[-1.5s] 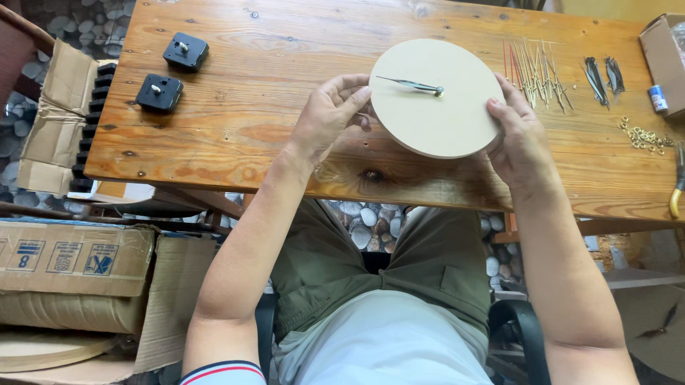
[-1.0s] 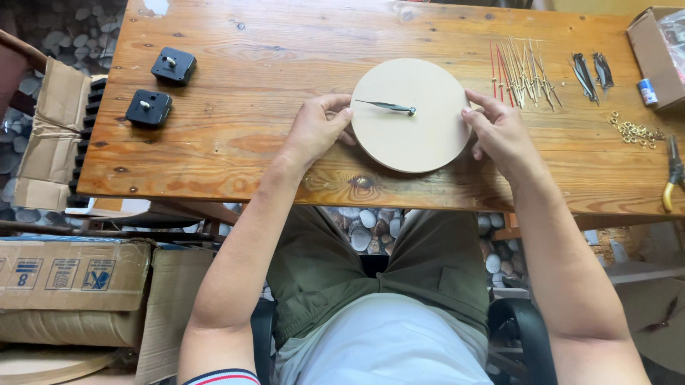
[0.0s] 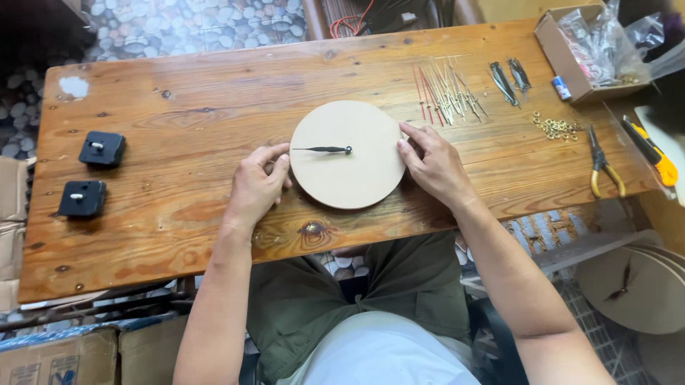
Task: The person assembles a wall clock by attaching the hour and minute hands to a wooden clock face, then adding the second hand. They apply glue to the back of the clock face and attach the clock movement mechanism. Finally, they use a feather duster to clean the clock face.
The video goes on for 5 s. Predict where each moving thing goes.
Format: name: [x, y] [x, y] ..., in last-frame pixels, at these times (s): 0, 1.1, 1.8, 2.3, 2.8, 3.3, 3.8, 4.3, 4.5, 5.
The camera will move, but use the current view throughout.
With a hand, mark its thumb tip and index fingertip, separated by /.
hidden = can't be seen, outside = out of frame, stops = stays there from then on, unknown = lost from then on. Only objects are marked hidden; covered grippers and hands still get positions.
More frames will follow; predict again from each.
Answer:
red second hand: [418, 95] [418, 95] [425, 81] [330, 145] [338, 146] stops
left hand: [285, 158]/[292, 144] [284, 150]/[285, 167] [270, 148]/[269, 160] [307, 147]/[312, 133] [313, 145]/[309, 146] [319, 145]/[314, 146] [322, 148]/[315, 148] stops
right hand: [402, 141]/[400, 126] [431, 123]/[440, 124] [438, 116]/[441, 121] [362, 160]/[365, 162] [365, 150]/[364, 146] [355, 146]/[349, 140] [351, 146]/[347, 142] stops

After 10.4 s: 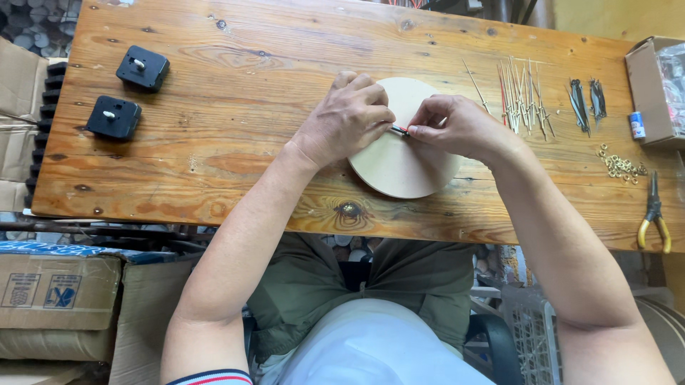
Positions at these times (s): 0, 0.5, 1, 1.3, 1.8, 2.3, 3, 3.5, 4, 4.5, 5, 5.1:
red second hand: [399, 128] [400, 129] [401, 128] [401, 129] [392, 127] [392, 128] [403, 110] [393, 131] [386, 143] stops
left hand: [388, 124]/[386, 123] [388, 125]/[386, 122] [390, 125]/[385, 122] [391, 129]/[387, 124] [376, 128]/[378, 98] [349, 133]/[339, 121] [366, 113]/[374, 112] [358, 147]/[350, 131] [348, 169]/[337, 161] [359, 153]/[362, 134] [362, 147]/[364, 135] [362, 146]/[364, 137]
right hand: [413, 136]/[413, 131] [410, 134]/[409, 131] [411, 134]/[409, 130] [412, 132]/[411, 129] [418, 125]/[412, 129] [449, 125]/[454, 108] [459, 120]/[456, 113] [422, 134]/[422, 116] [398, 153]/[400, 137] [391, 149]/[392, 137] stops

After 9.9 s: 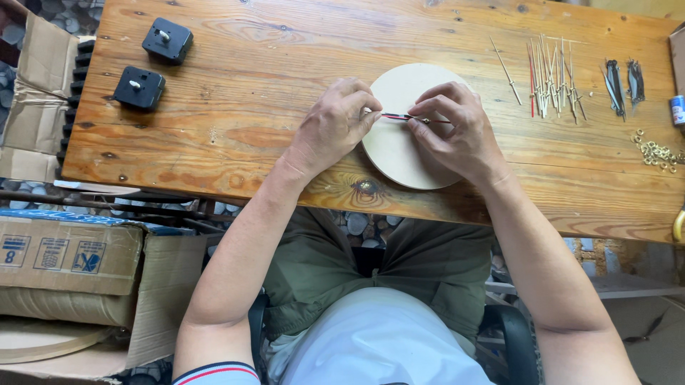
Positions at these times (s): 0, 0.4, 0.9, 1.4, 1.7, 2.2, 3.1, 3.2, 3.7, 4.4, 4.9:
left hand: [376, 117]/[377, 114] [371, 121]/[372, 116] [373, 114]/[373, 112] [375, 112]/[376, 109] [376, 111]/[376, 109] [379, 107]/[379, 106] [378, 101]/[382, 97] [378, 102]/[382, 98] [382, 106]/[381, 87] [376, 105]/[376, 92] [376, 109]/[380, 101]
right hand: [409, 121]/[411, 114] [410, 122]/[411, 113] [428, 120]/[419, 105] [425, 117]/[418, 106] [412, 118]/[414, 107] [400, 118]/[404, 110] stops

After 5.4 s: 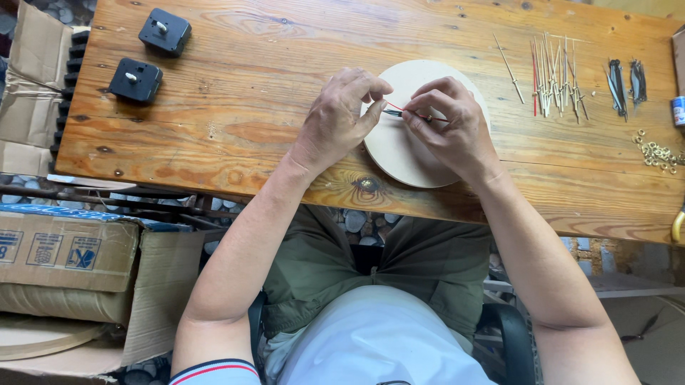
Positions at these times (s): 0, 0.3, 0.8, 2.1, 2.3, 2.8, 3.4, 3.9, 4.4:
round wooden clock face: [425, 123] [425, 123] [425, 123] [425, 123] [425, 123] [425, 123] [431, 112] [442, 105] [441, 103]
red second hand: [402, 109] [402, 110] [402, 110] [411, 115] [411, 115] [411, 115] [417, 93] [424, 82] [423, 79]
left hand: [381, 99]/[387, 94] [381, 100]/[387, 95] [381, 102]/[383, 95] [364, 125]/[355, 96] [370, 123]/[372, 96] [371, 117]/[373, 104] [371, 103]/[362, 82] [371, 95]/[377, 79] [366, 90]/[361, 75]
right hand: [403, 114]/[406, 111] [403, 114]/[406, 111] [403, 114]/[406, 111] [463, 102]/[470, 80] [458, 113]/[460, 91] [463, 111]/[469, 90] [494, 100]/[489, 82] [505, 90]/[493, 80] [506, 90]/[491, 80]

